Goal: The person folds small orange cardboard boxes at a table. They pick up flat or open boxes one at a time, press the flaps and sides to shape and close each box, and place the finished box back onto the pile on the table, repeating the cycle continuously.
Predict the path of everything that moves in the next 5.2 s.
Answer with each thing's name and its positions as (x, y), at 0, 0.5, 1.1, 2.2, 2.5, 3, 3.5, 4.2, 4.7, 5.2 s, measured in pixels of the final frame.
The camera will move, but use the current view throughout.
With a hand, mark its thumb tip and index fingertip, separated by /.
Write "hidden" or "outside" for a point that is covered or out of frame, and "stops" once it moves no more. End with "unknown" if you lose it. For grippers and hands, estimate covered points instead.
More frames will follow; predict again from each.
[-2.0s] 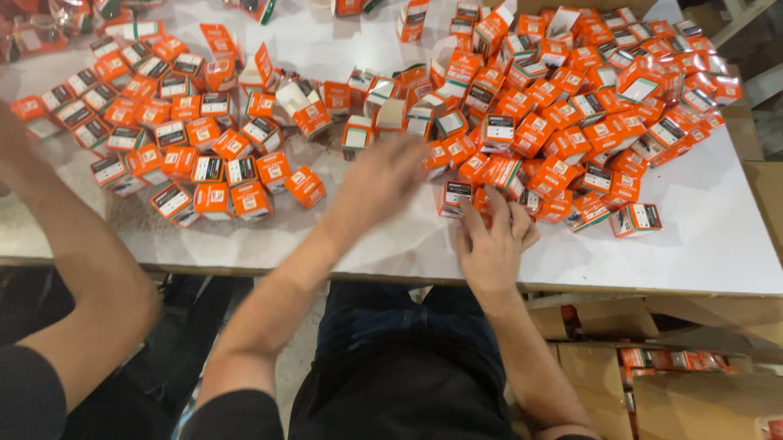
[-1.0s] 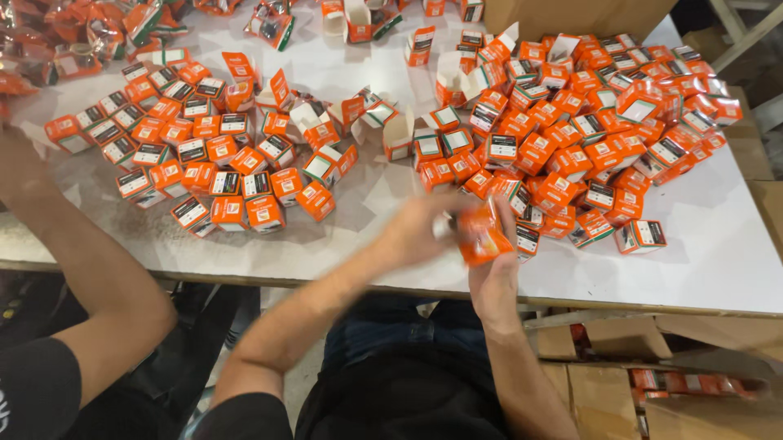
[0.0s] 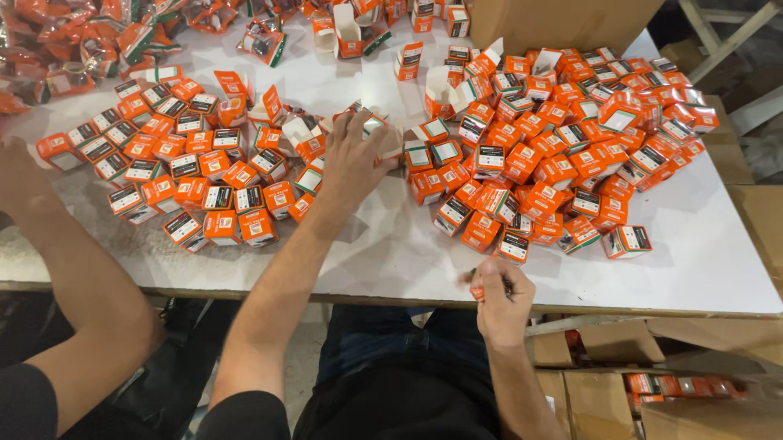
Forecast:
small orange cardboard box: (389, 143) (416, 249) (420, 261) (422, 261) (425, 263) (424, 256) (422, 255) (427, 268) (427, 266) (465, 174)
orange plastic parts packet: (489, 286) (472, 279) (455, 269) (427, 266) (427, 269) (423, 261) hidden hidden hidden hidden
left hand: (389, 165)/(384, 133) (415, 269)/(410, 235) (421, 285)/(401, 267) (426, 282)/(419, 249) (429, 283)/(422, 255) (412, 284)/(418, 257) (413, 284)/(419, 262) (417, 288)/(408, 264) (416, 291)/(416, 282) (459, 158)/(460, 134)
right hand: (489, 261)/(478, 271) (458, 262)/(455, 255) (442, 256)/(448, 252) (444, 285)/(433, 256) (439, 268)/(434, 251) (426, 273)/(427, 253) (427, 282)/(430, 257) (427, 287)/(429, 265) (436, 292)/(425, 268) (463, 273)/(467, 258)

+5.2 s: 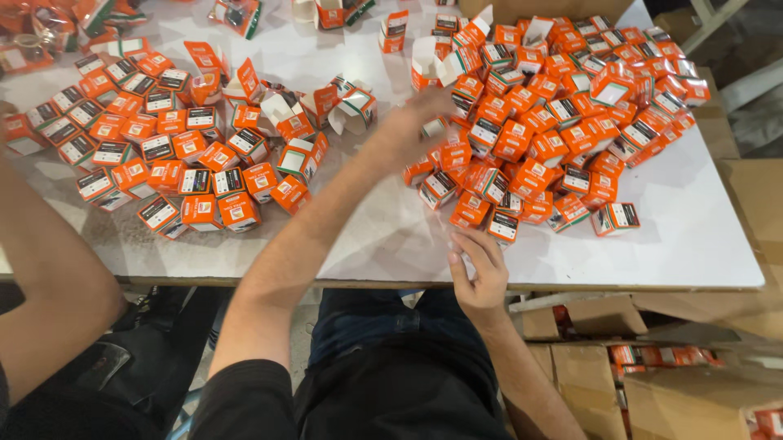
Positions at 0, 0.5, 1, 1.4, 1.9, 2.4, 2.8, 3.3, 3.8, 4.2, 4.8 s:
small orange cardboard box: (352, 108) (352, 108) (352, 108) (352, 108) (352, 108) (364, 108) (418, 245) (411, 249) (407, 245) (413, 235) (416, 241)
orange plastic parts packet: hidden (277, 93) (291, 96) (302, 48) (451, 268) (459, 280) (436, 257) (438, 263) (440, 256) (460, 242) (419, 245)
left hand: (448, 134)/(449, 108) (273, 96)/(272, 87) (289, 108)/(286, 73) (286, 67)/(283, 50) (421, 288)/(443, 246) (369, 110)/(373, 104) (414, 258)/(426, 238) (411, 274)/(434, 249) (389, 262)/(391, 242) (410, 262)/(414, 217) (414, 266)/(420, 221)
right hand: (453, 252)/(457, 237) (455, 251)/(456, 238) (454, 251)/(455, 238) (452, 247)/(453, 232) (424, 263)/(431, 232) (471, 257)/(452, 274) (416, 250)/(421, 231) (425, 251)/(424, 233) (422, 242)/(424, 232) (443, 254)/(468, 218) (417, 251)/(427, 235)

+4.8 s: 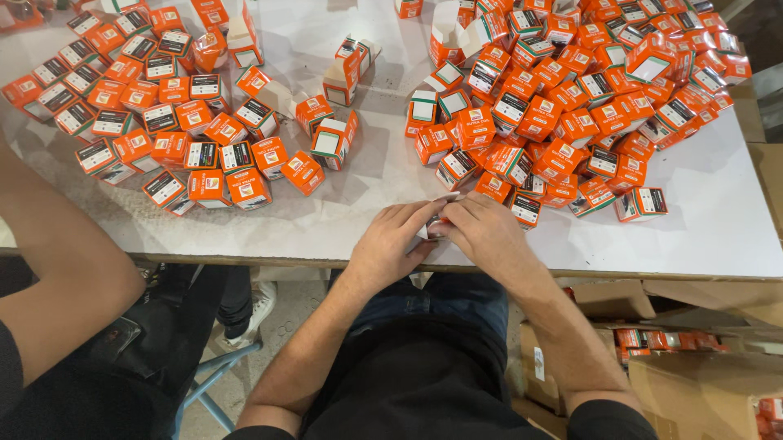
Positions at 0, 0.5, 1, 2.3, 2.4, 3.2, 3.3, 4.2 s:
small orange cardboard box: (436, 222) (437, 217) (446, 218) (439, 227) (443, 231) (505, 180) stops
small orange cardboard box: (262, 86) (262, 86) (262, 86) (262, 86) (262, 86) (274, 43) (355, 125) (406, 193)
left hand: (430, 247)/(440, 202) (436, 243)/(435, 205) (433, 245)/(439, 216) (433, 247)/(426, 239) (431, 250)/(430, 245) (292, 55)/(264, 36) (372, 149)/(346, 128) (360, 164)/(370, 151)
right hand: (434, 232)/(446, 216) (437, 234)/(447, 208) (455, 233)/(471, 205) (439, 252)/(443, 235) (445, 254)/(441, 236) (483, 225)/(497, 214) (432, 246)/(455, 213) (403, 239)/(431, 197)

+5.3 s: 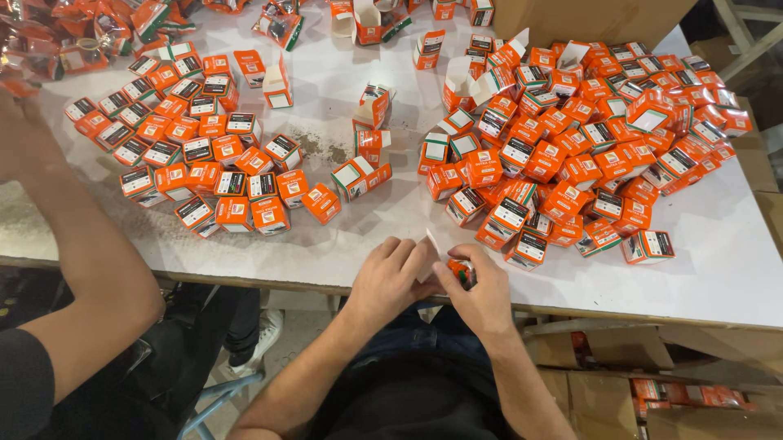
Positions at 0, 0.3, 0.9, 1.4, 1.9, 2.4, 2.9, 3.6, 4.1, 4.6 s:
small orange cardboard box: (427, 259) (438, 269) (443, 265) (448, 262) (446, 261) (450, 263) (453, 262) (443, 256) (447, 267) (450, 266)
orange plastic parts packet: (460, 271) (473, 265) (475, 261) (492, 263) (450, 264) (448, 269) hidden hidden hidden hidden
left hand: (436, 289)/(428, 251) (416, 290)/(429, 255) (414, 284)/(422, 267) (448, 282)/(441, 247) (442, 286)/(444, 240) (443, 292)/(446, 251) (443, 292)/(455, 254) (429, 278)/(442, 265) (435, 283)/(430, 261) (436, 285)/(441, 262)
right hand: (436, 268)/(453, 252) (456, 262)/(466, 246) (463, 258)/(466, 246) (470, 275)/(501, 236) (448, 278)/(454, 254) (448, 289)/(457, 263) (450, 285)/(461, 260) (456, 278)/(454, 254) (447, 287)/(449, 260) (452, 279)/(452, 265)

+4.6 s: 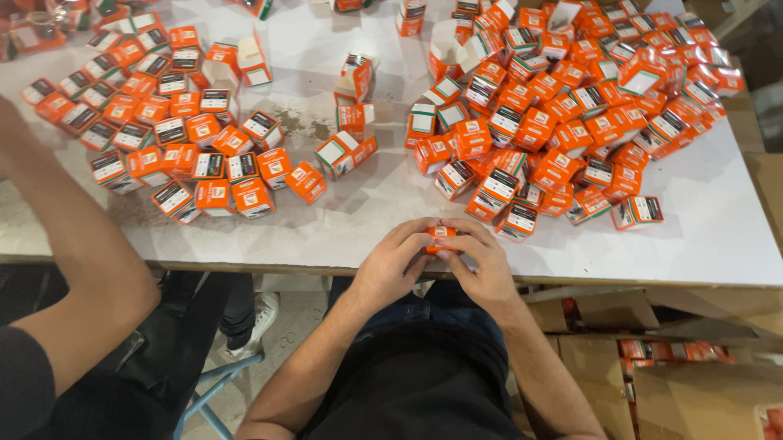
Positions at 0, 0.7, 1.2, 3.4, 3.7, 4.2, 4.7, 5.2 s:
small orange cardboard box: (471, 141) (471, 141) (487, 128) hidden hidden hidden hidden hidden
small orange cardboard box: (494, 192) (494, 192) (519, 173) (541, 142) stops
small orange cardboard box: (440, 240) (525, 225) hidden hidden hidden hidden hidden hidden
small orange cardboard box: (354, 81) (354, 81) (354, 81) (354, 81) (354, 81) (354, 81) (357, 82) (421, 162)
orange plastic parts packet: hidden hidden hidden (333, 70) outside (482, 187) (493, 229) (485, 235)
left hand: (427, 259)/(432, 237) (443, 250)/(438, 170) (511, 215)/(493, 122) (328, 79)/(336, 55) (336, 3)/outside (461, 203)/(467, 158) (337, 100)/(355, 86) (424, 180)/(434, 157)
right hand: (444, 253)/(442, 239) (528, 245)/(535, 237) (515, 206)/(564, 154) (502, 247)/(503, 244) (495, 223)/(498, 212) (514, 161)/(506, 159) (509, 198)/(495, 202) (466, 230)/(473, 225)

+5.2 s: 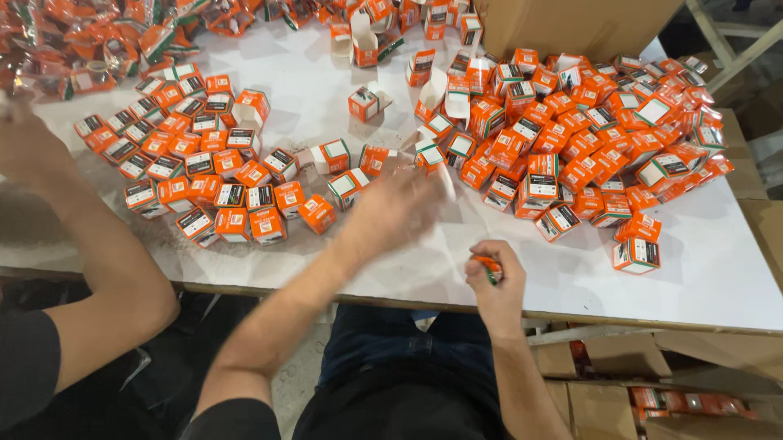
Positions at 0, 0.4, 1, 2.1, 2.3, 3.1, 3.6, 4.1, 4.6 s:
small orange cardboard box: (426, 196) (440, 257) (439, 245) (441, 254) (443, 251) (449, 253) (445, 254) (446, 266) (442, 264)
orange plastic parts packet: (487, 266) (478, 267) (489, 262) (442, 256) (443, 253) (448, 257) hidden hidden hidden
left hand: (429, 212)/(438, 191) (421, 266)/(424, 251) (439, 261)/(428, 238) (437, 276)/(440, 235) (438, 277)/(439, 233) (439, 280)/(443, 256) (442, 279)/(440, 260) (440, 283)/(435, 248) (435, 286)/(440, 271)
right hand: (469, 261)/(476, 256) (463, 259)/(470, 250) (469, 271)/(491, 239) (449, 246)/(453, 233) (452, 255)/(454, 236) (461, 264)/(468, 244) (448, 273)/(444, 251) (445, 284)/(449, 261) (452, 286)/(449, 271)

